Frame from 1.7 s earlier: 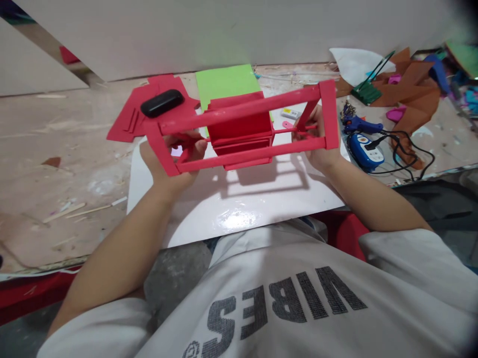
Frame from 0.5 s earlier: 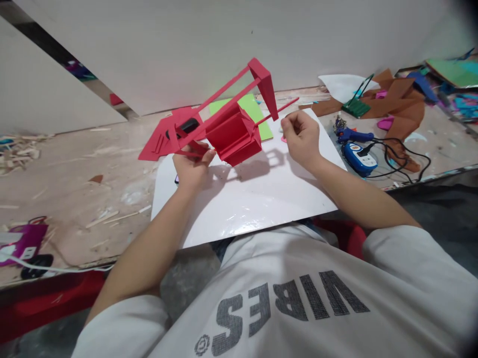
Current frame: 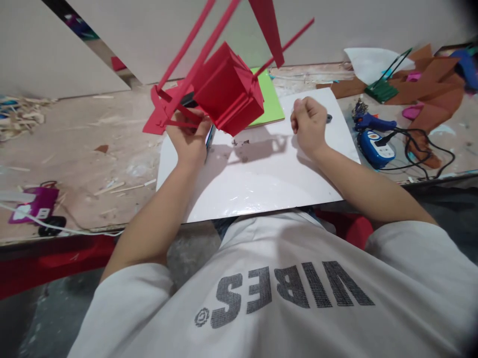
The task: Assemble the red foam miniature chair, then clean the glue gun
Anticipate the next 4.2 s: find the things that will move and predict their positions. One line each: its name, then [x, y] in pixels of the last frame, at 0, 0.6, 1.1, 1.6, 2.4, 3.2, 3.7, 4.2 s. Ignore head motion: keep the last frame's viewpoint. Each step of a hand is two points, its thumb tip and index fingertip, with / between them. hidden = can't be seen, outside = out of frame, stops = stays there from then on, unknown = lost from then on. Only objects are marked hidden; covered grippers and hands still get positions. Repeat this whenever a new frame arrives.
red foam miniature swing chair: [226, 85] [235, 85] [272, 55] [271, 102] [252, 99] [257, 104] [256, 100] [255, 100]
left hand: [210, 115]/[194, 117] [219, 117]/[203, 122] [244, 93]/[228, 100] [252, 123]/[238, 126] [233, 122]/[226, 120] [235, 128]/[228, 122] [231, 122]/[225, 121] [221, 108]/[212, 109]
right hand: [303, 94]/[298, 118] [242, 223]/[235, 201] [234, 216]/[237, 225] [227, 217]/[237, 214] [279, 111]/[282, 132] [280, 107]/[286, 125] [310, 83]/[316, 81] unknown

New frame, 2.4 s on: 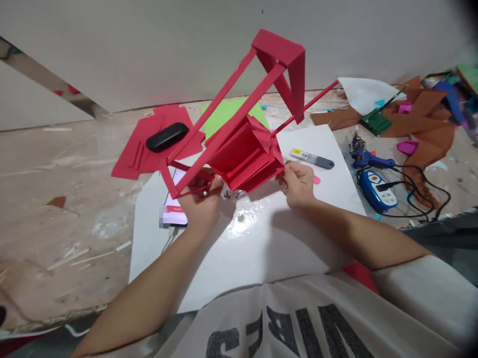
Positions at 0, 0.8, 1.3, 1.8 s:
left hand: [224, 173]/[215, 172] [226, 179]/[218, 174] [221, 174]/[214, 172] [208, 163]/[197, 165]
right hand: [276, 162]/[280, 180] [278, 158]/[284, 169] [311, 136]/[317, 128] unknown

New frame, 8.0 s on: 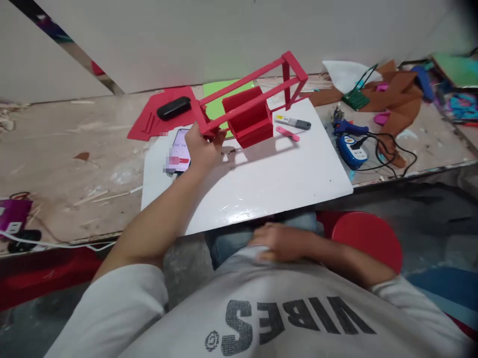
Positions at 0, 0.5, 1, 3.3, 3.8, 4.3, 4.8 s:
red foam miniature swing chair: [247, 111] [237, 104] [235, 109] [216, 117] [252, 114] [253, 121] [253, 124]
left hand: [229, 128]/[217, 130] [211, 125]/[204, 121] [206, 125]/[204, 126] [190, 116]/[177, 121] [227, 154]/[227, 143] [235, 150]/[234, 154] [239, 149]/[231, 156]
right hand: [260, 269]/[256, 263] [293, 64]/[290, 50] [279, 107]/[277, 85] [273, 115]/[269, 116] [289, 91]/[287, 103] [281, 93]/[284, 109] [281, 94]/[281, 104]

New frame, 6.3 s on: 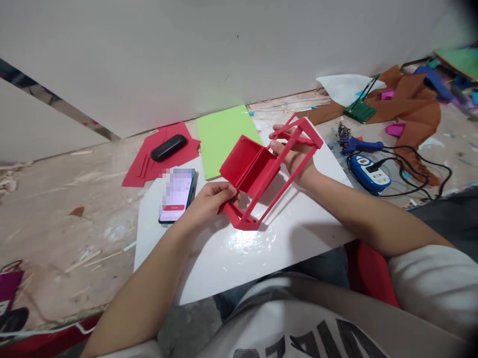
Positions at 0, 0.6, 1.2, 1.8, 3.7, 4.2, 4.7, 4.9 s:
red foam miniature swing chair: [258, 171] [259, 169] [254, 165] [249, 161] [240, 163] [248, 174] [249, 170] [250, 170]
left hand: [243, 193]/[235, 198] [240, 194]/[234, 198] [239, 189]/[235, 196] [237, 195]/[235, 202] [229, 186]/[220, 195] [229, 193]/[224, 200] [230, 193]/[231, 188] [228, 195]/[226, 188]
right hand: [263, 141]/[273, 130] [263, 136]/[275, 133] [265, 138]/[273, 136] [275, 127]/[288, 106] [281, 126]/[285, 108] unknown

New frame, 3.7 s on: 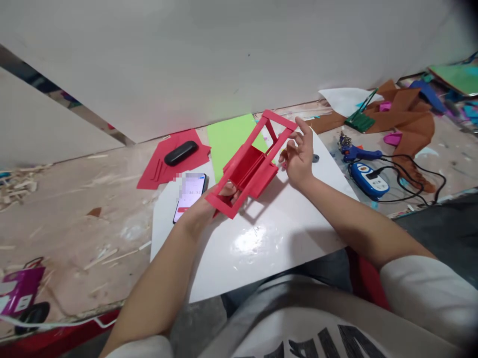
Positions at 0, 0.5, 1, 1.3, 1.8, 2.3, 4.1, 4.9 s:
red foam miniature swing chair: [250, 169] [257, 179] [258, 175] [259, 176] [258, 180] [257, 179] [258, 177] [260, 173]
left hand: [241, 190]/[232, 198] [240, 196]/[234, 203] [241, 197]/[240, 192] [240, 198]/[237, 192] [242, 199]/[237, 199] [244, 198]/[239, 204] [242, 195]/[235, 206] [243, 201]/[236, 206]

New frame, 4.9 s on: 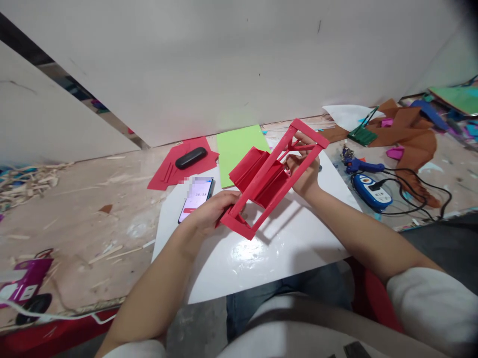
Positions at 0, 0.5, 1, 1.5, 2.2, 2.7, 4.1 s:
red foam miniature swing chair: [265, 179] [267, 179] [266, 178] [254, 171] [263, 178] [242, 157] [250, 153]
small pink craft cutter: hidden hidden hidden [294, 175] [294, 175] [294, 175] [277, 198]
left hand: [248, 204]/[240, 209] [250, 205]/[239, 210] [254, 204]/[248, 210] [247, 197]/[240, 203] [256, 205]/[244, 211] [238, 185]/[238, 195] [235, 182]/[232, 187]
right hand: [281, 152]/[288, 141] [274, 156]/[282, 147] [275, 153]/[283, 137] [288, 146]/[294, 145] [281, 150]/[279, 156] [290, 149]/[291, 145] [282, 199]/[280, 199]

